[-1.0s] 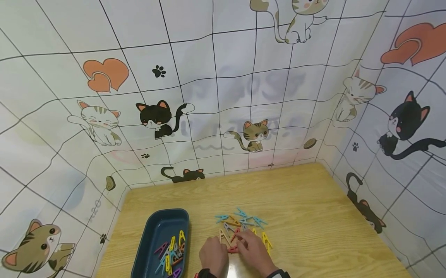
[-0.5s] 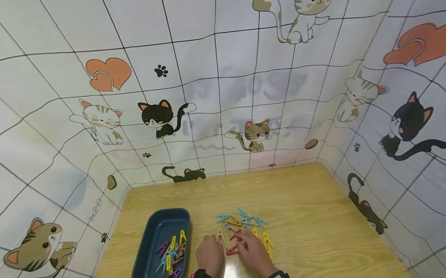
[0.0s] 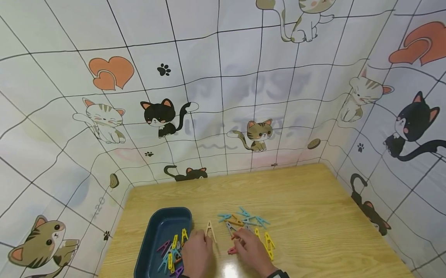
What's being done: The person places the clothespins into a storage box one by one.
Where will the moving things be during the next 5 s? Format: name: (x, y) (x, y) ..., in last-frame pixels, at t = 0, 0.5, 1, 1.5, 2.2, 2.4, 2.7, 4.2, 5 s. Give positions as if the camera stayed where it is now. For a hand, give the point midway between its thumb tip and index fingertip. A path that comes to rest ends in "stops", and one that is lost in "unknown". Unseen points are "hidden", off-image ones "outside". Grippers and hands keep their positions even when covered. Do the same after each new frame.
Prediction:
beige clothespin: (210, 230) (191, 233) (178, 239) (178, 239) (179, 235) stops
light blue clothespin: (224, 217) (224, 217) (224, 217) (224, 217) (224, 217) (224, 217) (224, 217) (225, 217) (213, 216)
left hand: (208, 241) (189, 245) (177, 251) (175, 251) (203, 236) (212, 238) (218, 241) (224, 224) (213, 226)
right hand: (236, 238) (227, 239) (220, 247) (217, 249) (240, 236) (251, 234) (257, 235) (255, 224) (251, 225)

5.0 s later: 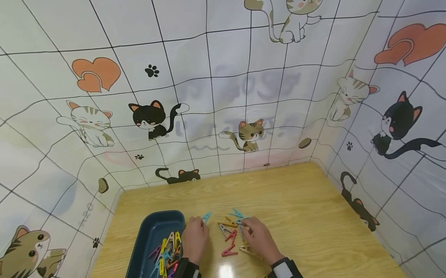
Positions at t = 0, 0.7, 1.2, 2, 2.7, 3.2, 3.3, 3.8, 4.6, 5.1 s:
light blue clothespin: (206, 218) (176, 235) (173, 248) (174, 249) stops
left hand: (206, 228) (176, 247) (172, 257) (193, 249) (223, 255) (228, 257) (228, 255) (234, 250) (237, 252) (231, 252)
right hand: (244, 226) (240, 234) (240, 238) (244, 235) (253, 235) (255, 237) (255, 237) (251, 241) (246, 243) (243, 244)

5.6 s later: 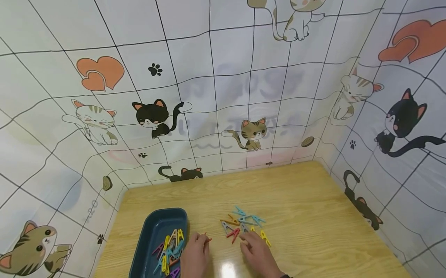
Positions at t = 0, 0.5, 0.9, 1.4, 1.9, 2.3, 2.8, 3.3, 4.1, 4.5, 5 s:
red clothespin: (207, 239) (183, 236) (171, 244) (168, 246) (163, 251) (159, 255) stops
red clothespin: (234, 234) (234, 234) (234, 234) (234, 234) (234, 234) (234, 234) (234, 234) (234, 234) (235, 234) (235, 234) (223, 229)
left hand: (212, 244) (187, 242) (172, 251) (168, 254) (175, 244) (198, 240) (216, 246) (227, 244) (231, 237) (231, 238) (219, 237)
right hand: (243, 240) (230, 242) (222, 246) (214, 250) (217, 247) (229, 238) (243, 235) (247, 236) (244, 235) stops

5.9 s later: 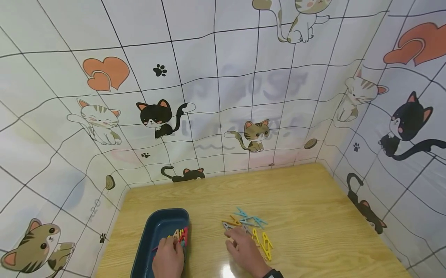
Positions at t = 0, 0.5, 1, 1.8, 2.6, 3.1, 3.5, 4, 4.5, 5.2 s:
red clothespin: (184, 235) (175, 242) (176, 241) (180, 230) stops
gray clothespin: (228, 226) (228, 226) (228, 226) (228, 226) (228, 226) (229, 227) (229, 227) (229, 227) (226, 226) (212, 225)
left hand: (180, 246) (172, 255) (175, 253) (201, 242) (225, 240) (231, 233) (231, 232) (230, 234) (225, 234) (211, 235)
right hand: (228, 238) (226, 241) (231, 241) (244, 233) (251, 234) (248, 231) (245, 229) (244, 230) stops

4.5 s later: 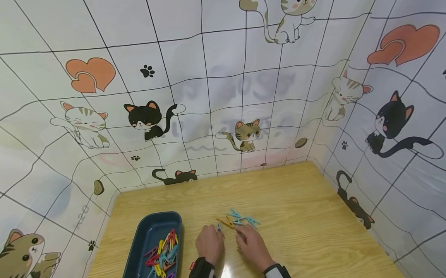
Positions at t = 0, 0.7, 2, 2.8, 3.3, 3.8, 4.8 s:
gray clothespin: (219, 228) (205, 227) (166, 243) hidden hidden hidden hidden
left hand: (218, 235) (204, 238) (165, 259) (177, 246) (204, 246) (217, 250) (239, 257)
right hand: (238, 232) (235, 233) (217, 248) (220, 247) (238, 239) (249, 238) (268, 243)

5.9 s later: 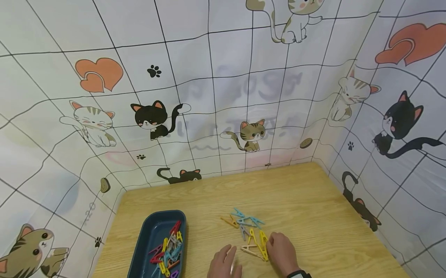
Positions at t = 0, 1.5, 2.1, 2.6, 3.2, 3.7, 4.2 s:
yellow clothespin: (263, 241) (234, 250) (226, 250) (195, 246) (170, 250) hidden hidden
left hand: (241, 257) (237, 254) (229, 255) (199, 251) (172, 260) unknown
right hand: (273, 246) (245, 255) (241, 250) (248, 242) (253, 241) (255, 241) (258, 242)

